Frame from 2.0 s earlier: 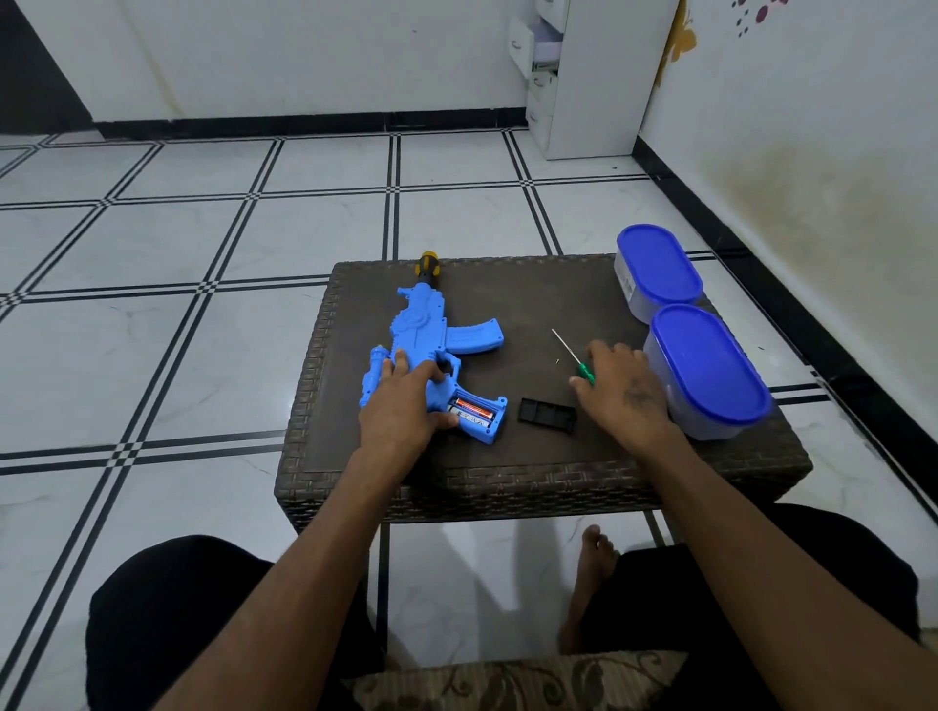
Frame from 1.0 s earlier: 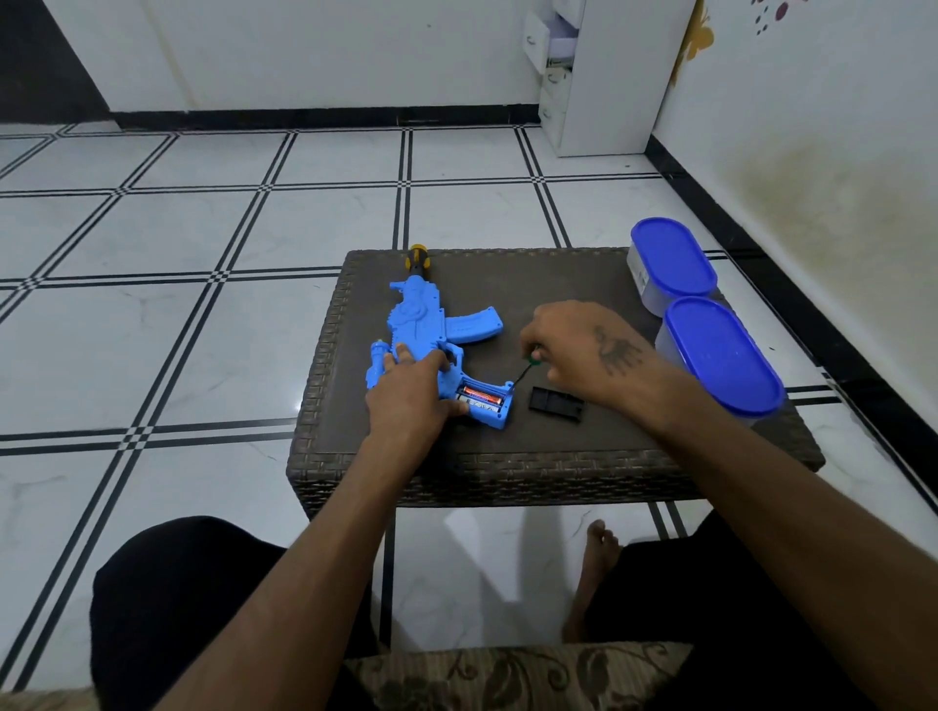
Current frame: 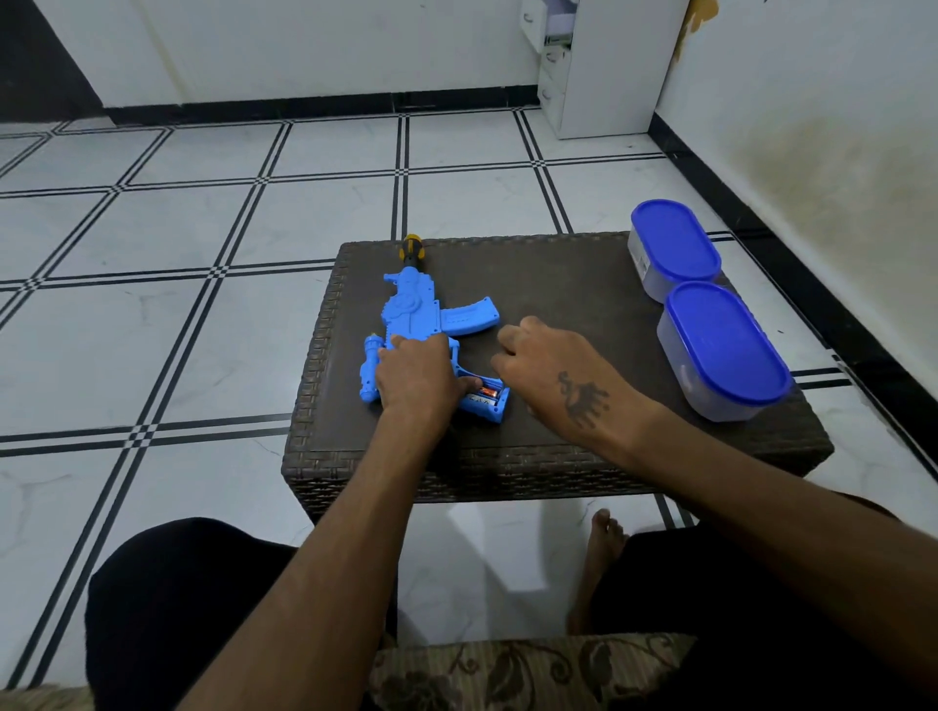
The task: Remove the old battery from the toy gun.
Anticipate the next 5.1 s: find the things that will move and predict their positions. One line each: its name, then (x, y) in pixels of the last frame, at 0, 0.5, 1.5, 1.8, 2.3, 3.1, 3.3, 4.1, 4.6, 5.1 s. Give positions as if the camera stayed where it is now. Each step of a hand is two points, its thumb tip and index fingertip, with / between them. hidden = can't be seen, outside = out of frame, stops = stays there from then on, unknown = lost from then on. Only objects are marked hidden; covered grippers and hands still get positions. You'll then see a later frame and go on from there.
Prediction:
green-handled screwdriver: hidden hidden (580, 353) (627, 328) (648, 327) (538, 340) (527, 342) (515, 346) (510, 343) (530, 358)
red battery: (487, 391) (487, 391) (526, 357) (539, 345) (553, 338) hidden hidden hidden hidden (540, 327)
left hand: (481, 380)/(439, 360) (485, 379)/(439, 358) (499, 383)/(497, 374) (546, 342)/(533, 335) (559, 338)/(549, 327) (474, 408)/(465, 386) (476, 408)/(464, 395) (484, 412)/(492, 374) (488, 423)/(489, 370) (488, 449)/(475, 379)
right hand: (523, 370)/(504, 360) (540, 372)/(516, 360) (591, 348)/(577, 345) (637, 320)/(629, 320) (649, 321)/(653, 316) (519, 334)/(533, 339) (509, 335)/(521, 339) (495, 340)/(511, 348) (492, 337)/(506, 344) (528, 327)/(530, 342)

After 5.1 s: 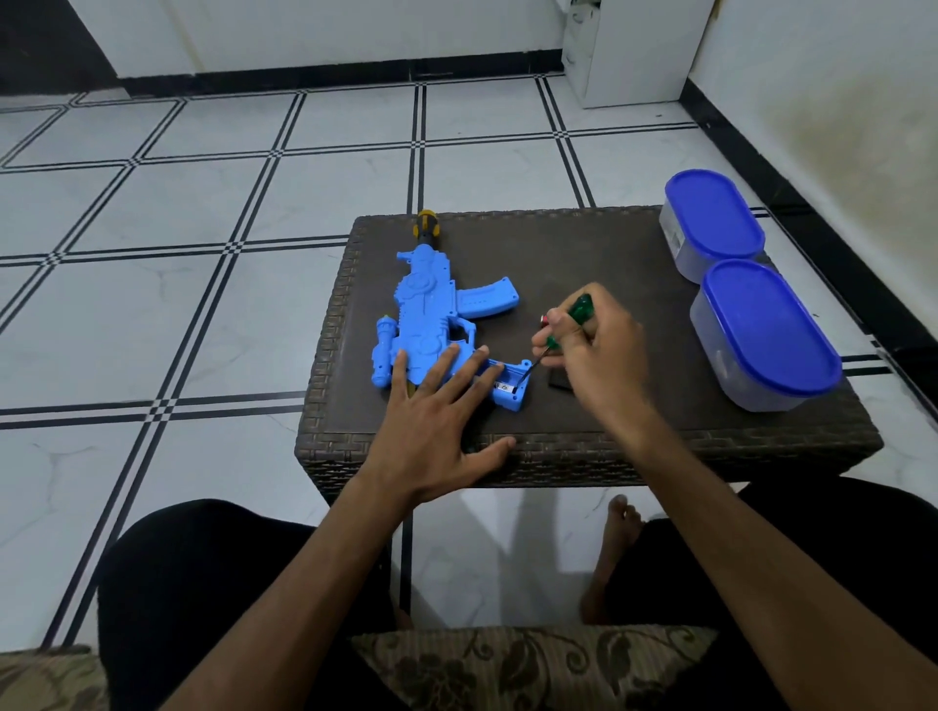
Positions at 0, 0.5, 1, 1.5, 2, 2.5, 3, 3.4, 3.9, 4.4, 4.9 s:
green-handled screwdriver: (555, 340) (565, 352) (534, 325) (561, 343) (582, 340) (686, 292) (678, 310) (538, 339) (523, 351) (530, 360) (534, 342)
white battery: (503, 387) (503, 387) (503, 387) (503, 387) (506, 377) (590, 331) (608, 330) (606, 329) (604, 327) stops
left hand: (508, 436)/(495, 361) (513, 432)/(497, 359) (513, 432)/(494, 363) (495, 380)/(501, 370) (498, 379)/(502, 362) (563, 350)/(556, 347) (558, 329)/(559, 318) (462, 381)/(467, 357) (465, 357)/(474, 348) (465, 375)/(473, 346) (470, 385)/(474, 347)
right hand: (554, 307)/(556, 323) (576, 320)/(572, 331) (516, 311)/(529, 317) (566, 312)/(565, 326) (601, 310)/(594, 318) (713, 264)/(711, 270) (699, 284)/(696, 291) (533, 311)/(538, 324) (522, 330)/(526, 342) (541, 340)/(541, 345) (548, 320)/(547, 329)

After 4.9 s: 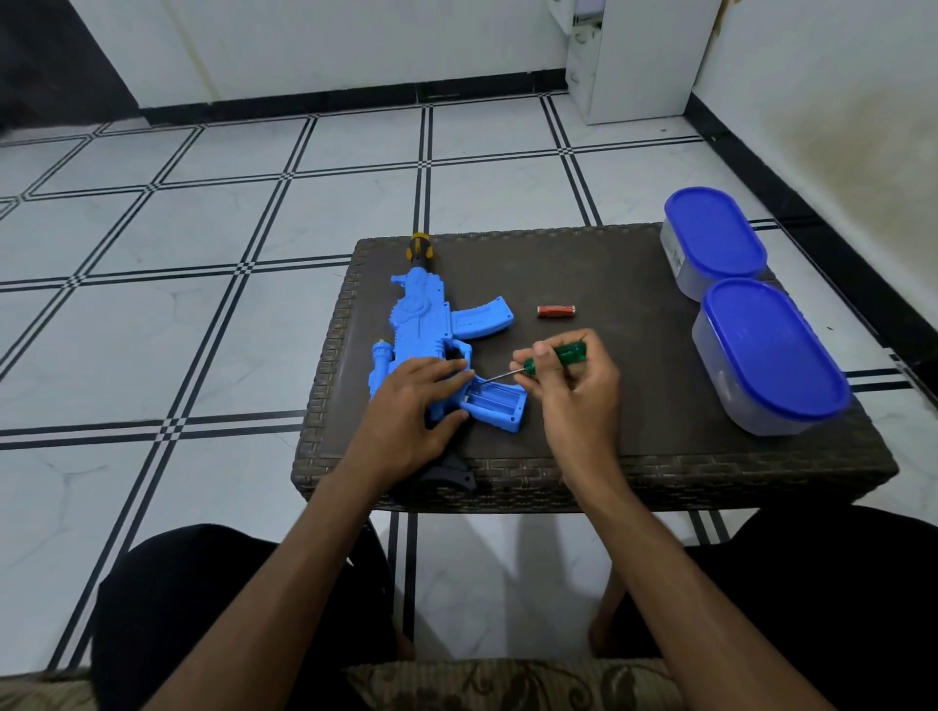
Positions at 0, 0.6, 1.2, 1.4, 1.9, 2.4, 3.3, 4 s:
blue toy gun: (422, 331) (415, 302) (417, 312) (418, 319) (425, 330) stops
green-handled screwdriver: (529, 367) (532, 371) (546, 374) (530, 370) (509, 370) (511, 373) (508, 368) (512, 365)
left hand: (467, 410)/(471, 370) (436, 393)/(419, 326) (433, 394)/(417, 333) (437, 399)/(415, 339) (451, 396)/(421, 347) (478, 393)/(419, 339) (469, 402)/(417, 330) (477, 405)/(409, 332)
right hand: (543, 344)/(542, 353) (546, 346)/(545, 353) (555, 348)/(556, 358) (539, 344)/(540, 353) (515, 348)/(516, 358) (522, 353)/(520, 360) (516, 345)/(516, 352) (519, 342)/(519, 351)

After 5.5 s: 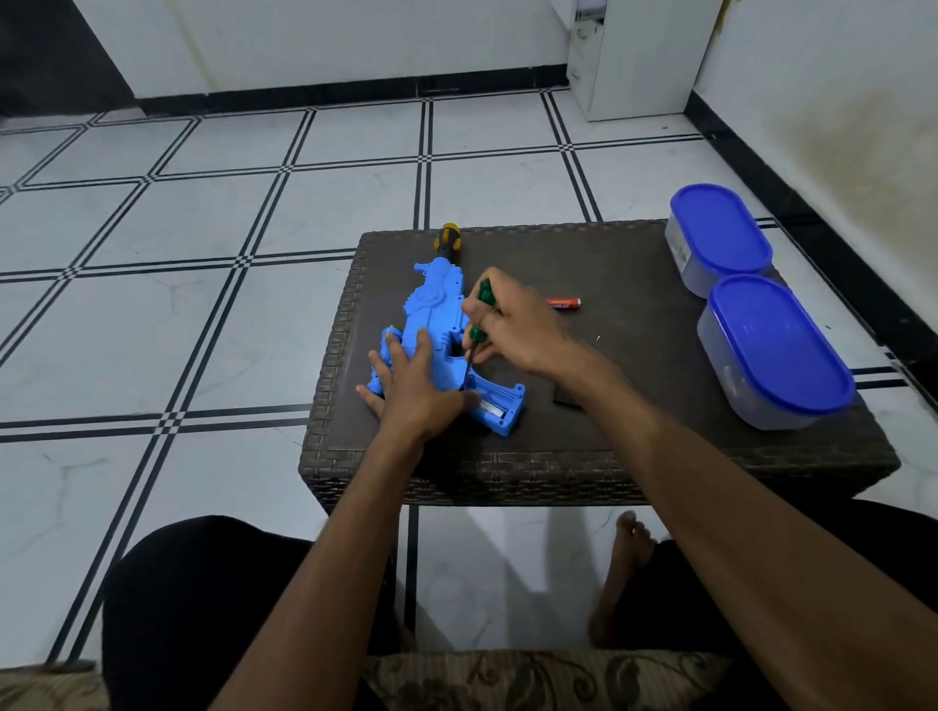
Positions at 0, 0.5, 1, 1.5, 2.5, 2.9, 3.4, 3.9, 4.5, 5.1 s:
green-handled screwdriver: (478, 331) (522, 324) (542, 355) (525, 354) (481, 344) (496, 335) (525, 352) (608, 350) (686, 321) (641, 354)
white battery: (490, 409) (490, 409) (490, 409) (490, 409) (490, 409) (490, 409) (487, 410) (483, 376) (579, 321) (572, 317)
left hand: (481, 391)/(422, 325) (442, 375)/(446, 349) (464, 412)/(462, 412) (472, 396)/(446, 356) (487, 395)/(390, 337) (472, 395)/(405, 330) (480, 398)/(478, 378) (470, 358)/(471, 366) (572, 322)/(569, 315) (557, 311)/(559, 306)
right hand: (466, 301)/(477, 313) (521, 290)/(525, 302) (550, 324)/(548, 336) (536, 324)/(535, 335) (474, 314)/(482, 324) (490, 298)/(494, 311) (530, 318)/(528, 330) (631, 317)/(623, 325) (702, 304)/(702, 307) (656, 367)/(637, 356)

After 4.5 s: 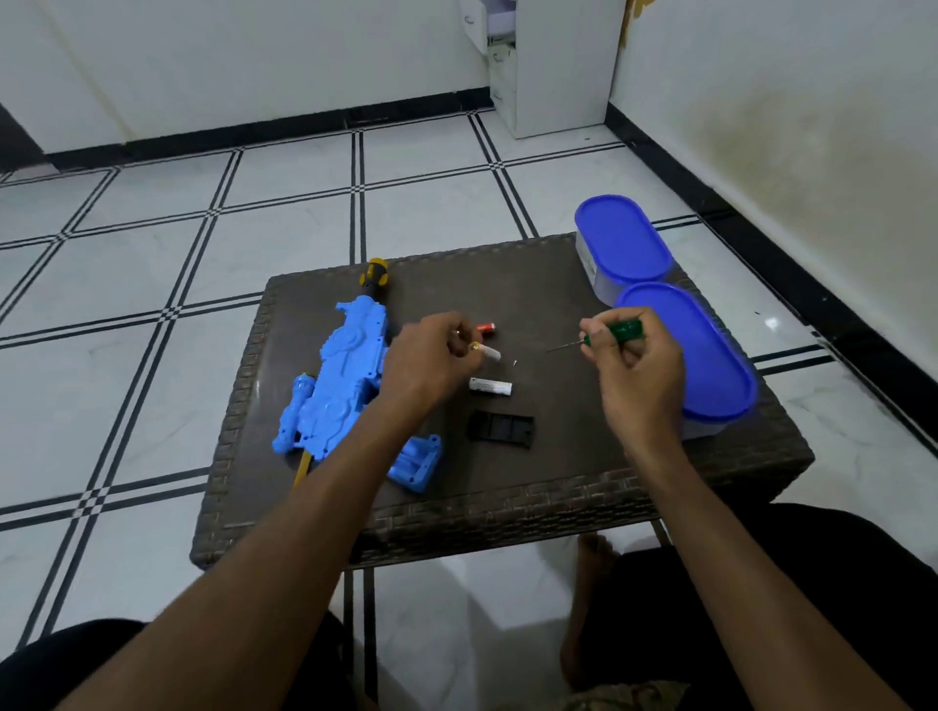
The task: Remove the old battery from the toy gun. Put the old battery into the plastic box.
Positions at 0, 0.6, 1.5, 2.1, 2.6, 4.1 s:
blue toy gun: (347, 368) (347, 368) (333, 376) (325, 376) (320, 386) (320, 386)
green-handled screwdriver: (588, 339) (556, 374) (557, 372) (557, 371) (562, 381) (562, 381)
clear plastic box: (610, 268) (610, 268) (610, 268) (610, 268) (610, 268) (585, 287)
blue oval lid: (623, 237) (623, 237) (623, 237) (623, 237) (623, 237) (588, 251)
left hand: (480, 351)/(477, 344) (462, 341)/(466, 335) (379, 430)/(354, 385) (374, 434)/(346, 389) (451, 382)/(461, 367) (596, 272)/(572, 252)
right hand: (597, 321)/(599, 324) (570, 388)/(552, 378) (567, 404)/(551, 373) (562, 399)/(548, 376) (579, 338)/(564, 334) (565, 242)/(590, 228)

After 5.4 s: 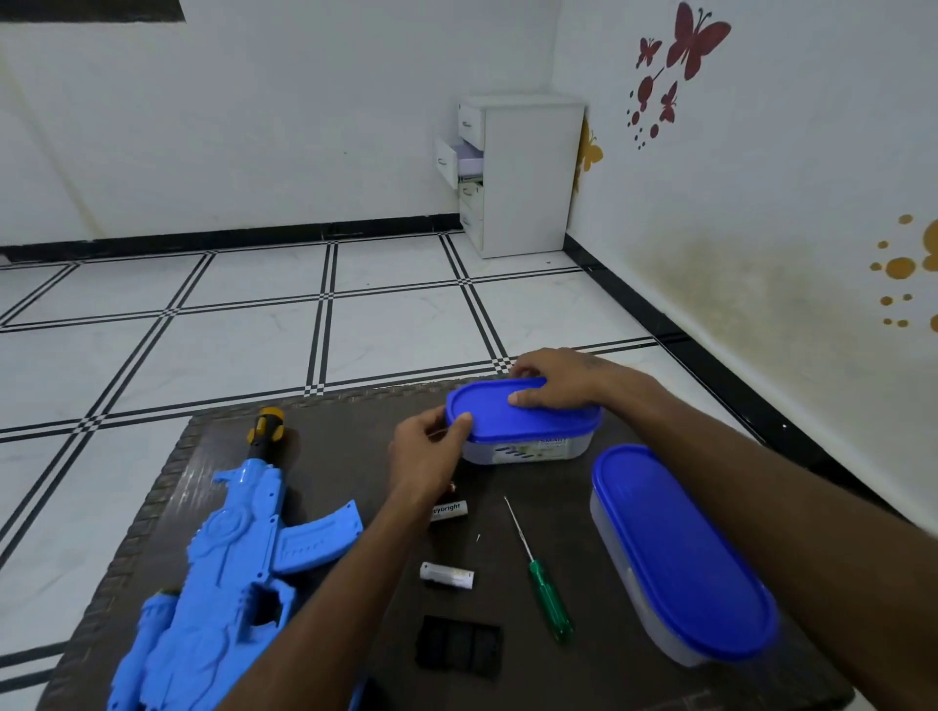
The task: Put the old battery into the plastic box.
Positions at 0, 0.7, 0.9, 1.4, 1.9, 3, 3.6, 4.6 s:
red battery: (432, 491) (432, 491) (432, 491) (432, 491) (432, 491) (432, 491) (429, 499) (478, 381)
white battery: (447, 576) (447, 576) (447, 576) (447, 576) (447, 576) (447, 576) (447, 576) (532, 423)
white battery: (447, 510) (447, 510) (447, 510) (447, 510) (447, 510) (447, 510) (444, 514) (499, 389)
blue oval lid: (523, 409) (526, 419) (526, 418) (524, 407) (557, 378) (669, 526) (674, 543) (674, 543)
left hand: (467, 413)/(465, 401) (484, 462)/(479, 412) (492, 454)/(481, 403) (491, 447)/(476, 409) (483, 439)/(472, 407) (430, 426)/(437, 446) (433, 519)/(433, 492) (490, 394)/(489, 377)
right hand: (506, 400)/(512, 378) (478, 420)/(450, 389) (476, 419)/(453, 385) (477, 404)/(460, 368) (541, 351)/(526, 332) (797, 638)/(725, 610) (545, 566)/(518, 566) (539, 413)/(541, 404)

